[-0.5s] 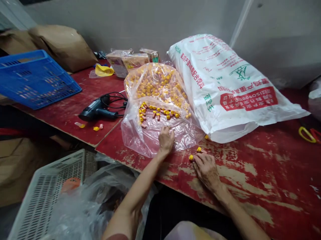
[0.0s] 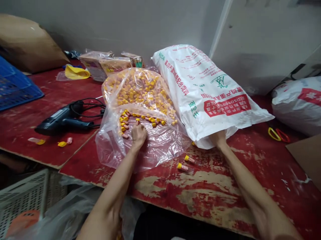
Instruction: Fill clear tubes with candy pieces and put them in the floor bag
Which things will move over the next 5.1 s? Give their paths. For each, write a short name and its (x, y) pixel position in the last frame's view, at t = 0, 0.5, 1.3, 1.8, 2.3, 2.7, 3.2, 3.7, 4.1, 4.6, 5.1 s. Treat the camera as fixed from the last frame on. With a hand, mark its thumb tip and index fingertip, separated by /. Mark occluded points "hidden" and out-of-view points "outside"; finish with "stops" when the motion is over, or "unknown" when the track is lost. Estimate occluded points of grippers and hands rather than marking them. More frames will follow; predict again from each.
yellow-capped candy tube: (138, 121) (159, 156) (198, 174) (198, 176) (201, 174) (201, 166) (201, 158) (205, 155) stops
yellow-capped candy tube: hidden hidden hidden hidden hidden hidden hidden (148, 137) (172, 158) (197, 170) (204, 178)
left hand: (145, 128)/(145, 129) (160, 157)/(154, 158) (197, 174)/(195, 173) (199, 179)/(195, 180) (197, 176)/(198, 176) (170, 160)/(173, 160) (142, 120)/(140, 122) (150, 135)/(145, 135) (170, 156)/(165, 156) (197, 172)/(190, 171) (200, 178)/(197, 174)
right hand: (208, 132)/(206, 130) (204, 133)/(202, 132) (200, 179)/(197, 170) (205, 181)/(202, 166) (204, 179)/(202, 174) (212, 173)/(215, 177) (208, 162)/(206, 154) (203, 131)/(198, 127) (212, 142)/(211, 139) (215, 174)/(215, 164) (206, 182)/(207, 176)

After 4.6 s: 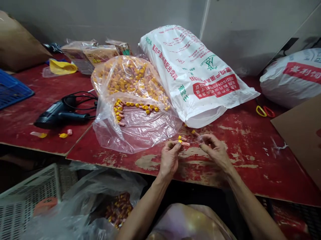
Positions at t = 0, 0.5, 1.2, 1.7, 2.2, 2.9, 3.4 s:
yellow-capped candy tube: (184, 143) (190, 149) (195, 143) (190, 143) stops
yellow-capped candy tube: hidden hidden hidden (142, 114) (156, 136) (186, 145) (188, 149)
left hand: (183, 143)/(178, 144) (187, 149)/(186, 147) (148, 116)/(147, 114) (142, 115)/(143, 115) (156, 138)/(153, 135) (185, 149)/(182, 145) (185, 150)/(185, 146)
right hand: (200, 144)/(200, 137) (193, 152)/(194, 148) (199, 146)/(199, 142) unknown

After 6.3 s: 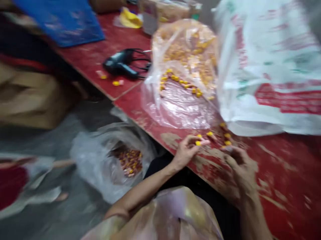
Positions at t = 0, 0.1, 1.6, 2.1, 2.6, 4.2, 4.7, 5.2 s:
yellow-capped candy tube: (202, 143) (202, 144) (209, 141) stops
yellow-capped candy tube: hidden hidden hidden (197, 130) (204, 142) (207, 145) stops
yellow-capped candy tube: hidden hidden hidden hidden hidden (185, 113) (192, 135) (192, 136)
left hand: (205, 147)/(202, 142) (205, 148)/(201, 142) (169, 97)/(170, 97) (197, 133)/(198, 128) (201, 143)/(198, 138) (183, 111)/(184, 109) (188, 135)/(190, 131) (190, 137)/(188, 131)

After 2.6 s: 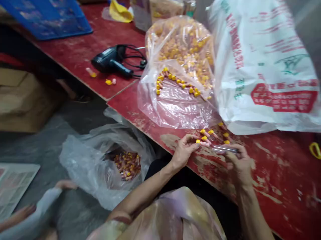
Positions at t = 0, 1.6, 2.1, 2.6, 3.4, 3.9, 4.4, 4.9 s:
yellow-capped candy tube: hidden (183, 113) (190, 136) (190, 137) (212, 158) (212, 160) (222, 164) (220, 161)
left hand: (201, 144)/(197, 139) (181, 112)/(181, 109) (187, 136)/(188, 132) (188, 138)/(186, 132) (210, 159)/(211, 153) (209, 161)/(215, 157) (204, 157)/(210, 151) (191, 143)/(194, 140)

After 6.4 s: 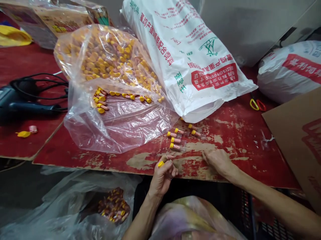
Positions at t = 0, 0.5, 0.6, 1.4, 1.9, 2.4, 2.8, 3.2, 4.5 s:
yellow-capped candy tube: (193, 127) (193, 127) (193, 127) (193, 127) (193, 127) (191, 128) (205, 152) hidden hidden
yellow-capped candy tube: (196, 133) (196, 133) (196, 133) (205, 147) hidden hidden hidden hidden hidden
yellow-capped candy tube: (187, 153) (176, 169) hidden hidden hidden hidden hidden hidden hidden
yellow-capped candy tube: (162, 165) (165, 170) (163, 170) (166, 168) (169, 166) (167, 170) (166, 170) (169, 165) hidden
left hand: (172, 160)/(172, 158) (174, 165)/(175, 158) (173, 164)/(174, 158) (176, 166)/(176, 160) (179, 163)/(181, 158) (175, 166)/(176, 157) (176, 166)/(177, 154) (178, 163)/(177, 149) unknown
right hand: (204, 153)/(207, 156) (183, 162)/(182, 158) (189, 149)/(188, 144) (204, 147)/(206, 148) (205, 152)/(207, 155) (193, 133)/(194, 130) (207, 150)/(212, 153) (202, 151)/(206, 153) (174, 150)/(176, 145)

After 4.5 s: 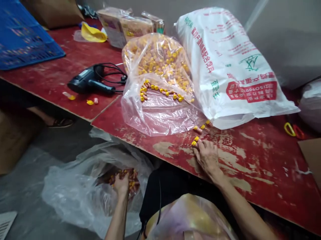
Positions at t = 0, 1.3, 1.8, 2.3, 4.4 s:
yellow-capped candy tube: (205, 128) (205, 128) (205, 128) (205, 128) (203, 156)
yellow-capped candy tube: (198, 130) (198, 145) (191, 145) hidden hidden
yellow-capped candy tube: (196, 145) (192, 160) (196, 155) (199, 160) hidden
right hand: (196, 147)/(198, 143) (196, 154)/(196, 147) (194, 149)/(194, 146) unknown

